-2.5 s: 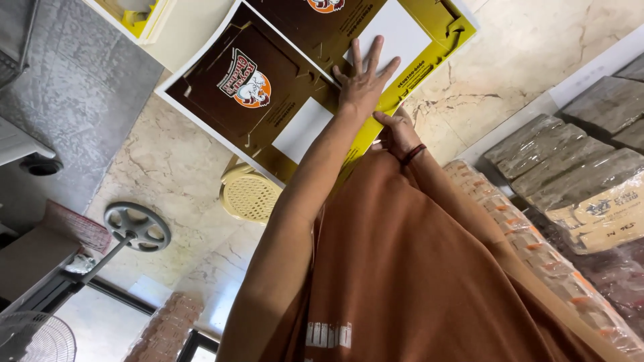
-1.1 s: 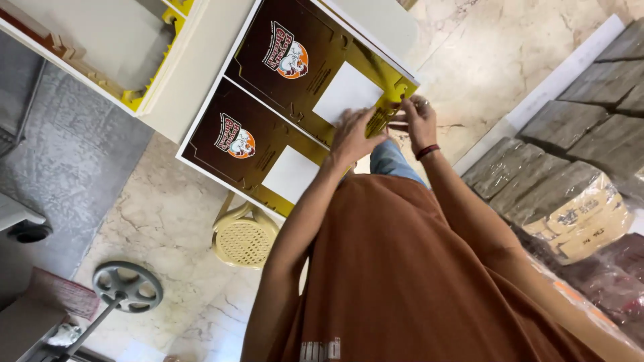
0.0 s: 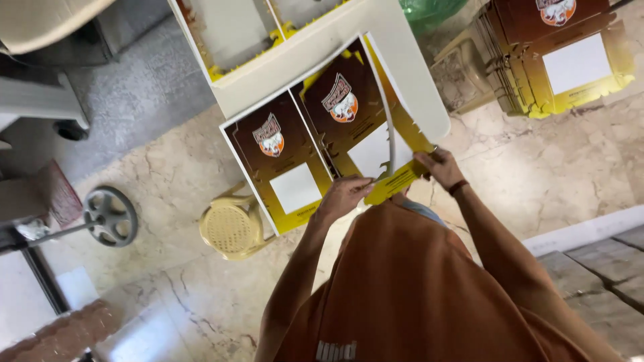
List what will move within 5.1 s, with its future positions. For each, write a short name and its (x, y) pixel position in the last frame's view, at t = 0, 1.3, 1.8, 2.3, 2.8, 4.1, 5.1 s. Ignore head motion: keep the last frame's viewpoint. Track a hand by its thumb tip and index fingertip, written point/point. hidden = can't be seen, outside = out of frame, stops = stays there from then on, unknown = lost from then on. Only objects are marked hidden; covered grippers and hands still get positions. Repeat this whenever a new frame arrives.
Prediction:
brown and yellow chicken box blank: (360, 129) (571, 105) (544, 59) (539, 57) (534, 71) stops
brown and yellow chicken box blank: (282, 166) (282, 166) (282, 166) (282, 166) (282, 166) (282, 166) (293, 173)
white-edged die-cut cardboard frame: (315, 144) (315, 144) (315, 144) (315, 144) (315, 144) (315, 144) (331, 159)
left hand: (375, 188)/(377, 180) (521, 115)/(519, 95) (517, 65)/(481, 62) (515, 28)/(484, 14) (504, 12)/outside (324, 207)/(310, 191) (336, 223)/(329, 204)
right hand: (408, 154)/(416, 171) outside (627, 80)/outside (565, 11)/(569, 4) (640, 73)/outside (368, 196)/(365, 205) (367, 199)/(362, 201)

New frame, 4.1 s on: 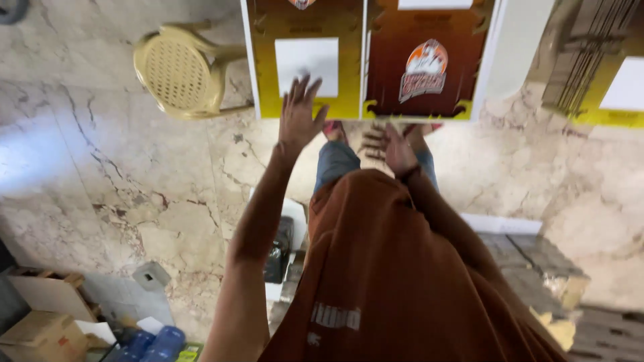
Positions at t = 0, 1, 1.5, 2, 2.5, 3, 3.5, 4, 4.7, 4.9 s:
brown and yellow chicken box blank: (305, 25) (310, 43) (309, 42) (305, 46) (301, 43) (302, 45) (298, 45) (297, 43) (299, 38) (299, 36)
white-edged die-cut cardboard frame: (366, 28) (370, 51) (368, 53) (365, 55) (360, 55) (357, 56) (359, 56) (351, 53) stops
left hand: (327, 109)/(321, 80) (330, 133)/(333, 107) (365, 110)/(345, 56) (345, 108)/(350, 64) (352, 121)/(354, 116) (353, 115)/(355, 116) (347, 127)/(347, 67) (330, 109)/(352, 68) (298, 104)/(340, 115) (301, 100)/(340, 112)
right hand: (384, 121)/(374, 130) (383, 125)/(373, 124) (359, 122)/(359, 138) (358, 128)/(358, 133) (348, 124)/(352, 137) (352, 126)/(355, 127) (345, 120)/(335, 137) (341, 126)/(341, 132) (327, 122)/(318, 135) (315, 118)/(308, 135)

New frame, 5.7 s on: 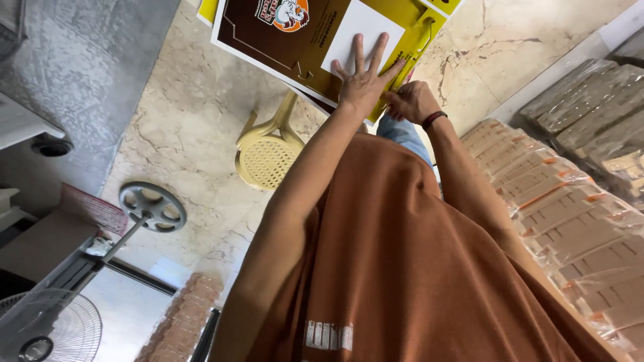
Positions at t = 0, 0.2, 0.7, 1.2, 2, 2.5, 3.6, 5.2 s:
brown and yellow chicken box blank: (324, 28) (322, 29) (322, 31) (326, 28) (323, 19) (323, 15) (326, 16) (333, 13)
white-edged die-cut cardboard frame: (423, 3) (424, 10) (434, 15) (443, 10) outside outside outside outside
left hand: (354, 82)/(403, 59) (355, 81)/(402, 60) (357, 91)/(382, 47) (358, 90)/(387, 52) (324, 89)/(312, 71) (337, 78)/(293, 75) (319, 84)/(291, 52) outside
right hand: (383, 94)/(389, 110) (381, 96)/(389, 116) (361, 119)/(365, 122) (369, 104)/(362, 118) (412, 103)/(415, 95) outside outside outside

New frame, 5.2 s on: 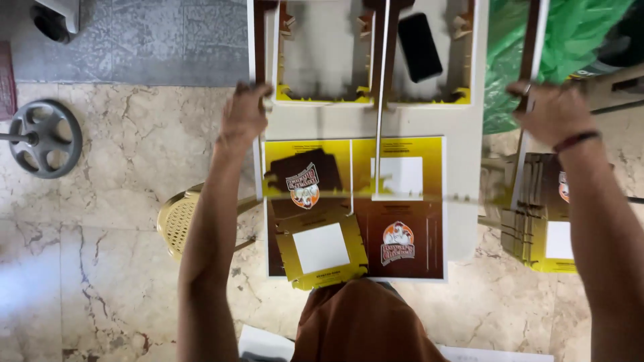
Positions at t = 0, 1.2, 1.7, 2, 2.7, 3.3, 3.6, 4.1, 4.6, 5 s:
brown and yellow chicken box blank: (312, 221) (312, 221) (312, 221) (306, 214) (322, 242) (328, 239) (320, 242) (318, 247) (392, 205) (602, 171)
white-edged die-cut cardboard frame: (382, 85) (375, 46) stops
left hand: (256, 111)/(275, 93) (281, 44)/(290, 15) (271, 228)/(244, 208) (307, 271)/(279, 258) (302, 288)/(298, 276) (304, 283)/(300, 276) (303, 281)/(300, 276) (301, 292)/(294, 277) (402, 244)/(386, 232) (563, 206)/(530, 189)

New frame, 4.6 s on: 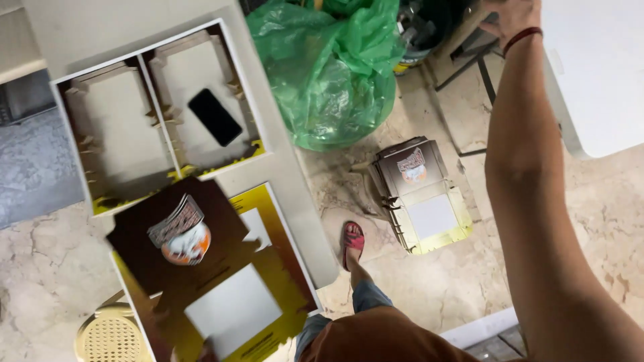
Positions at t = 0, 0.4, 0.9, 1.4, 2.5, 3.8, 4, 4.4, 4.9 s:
brown and yellow chicken box blank: (209, 274) (402, 158) (426, 190) (422, 190) (413, 195) stops
printed sheet with two chicken box designs: (257, 231) (257, 231) (257, 231) (257, 231) (174, 303) (191, 286) (195, 282) (203, 279) (197, 273)
left hand: (236, 304)/(220, 298) (383, 201)/(362, 193) (408, 238)/(391, 220) (401, 178)/(389, 179) (167, 346)/(164, 334) (291, 278)/(277, 255) (293, 250)/(271, 221) (290, 251)/(269, 219) (273, 254)/(269, 221)
right hand: (526, 2)/outside (444, 170)/(451, 151) (465, 197)/(482, 179) (451, 219)/(464, 216) (310, 302)/(316, 297) (299, 285)/(301, 288) (299, 256)/(295, 281) (302, 250)/(297, 271) (294, 254)/(291, 274)

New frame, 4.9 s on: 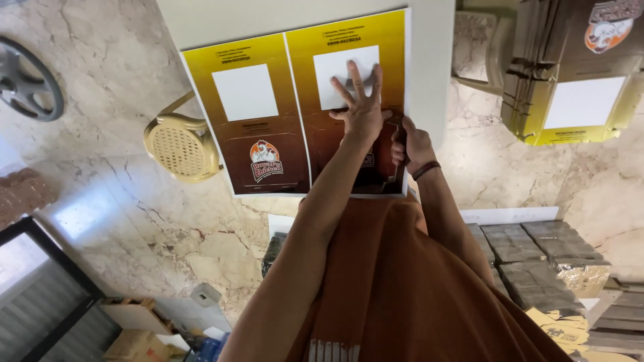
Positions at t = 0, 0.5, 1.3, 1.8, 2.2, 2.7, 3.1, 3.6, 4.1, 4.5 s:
printed sheet with two chicken box designs: (300, 116) (296, 115) (299, 115) (298, 116) (296, 113) (302, 108) (301, 126) (311, 136) stops
left hand: (369, 109)/(378, 63) (369, 108)/(377, 64) (377, 109)/(397, 79) (374, 108)/(397, 80) (366, 110)/(392, 79) (321, 152)/(345, 124) (346, 163)/(359, 112) (323, 161)/(319, 118) (313, 172)/(303, 128) (302, 172)/(282, 127)
right hand: (404, 116)/(395, 139) (399, 103)/(396, 129) (389, 90)/(411, 108) (385, 48)/(404, 72) (452, 94)/(447, 99) (327, 179)/(321, 190) (315, 183)/(325, 210) (307, 184)/(312, 190) (297, 185)/(299, 191) (270, 194)/(280, 210)

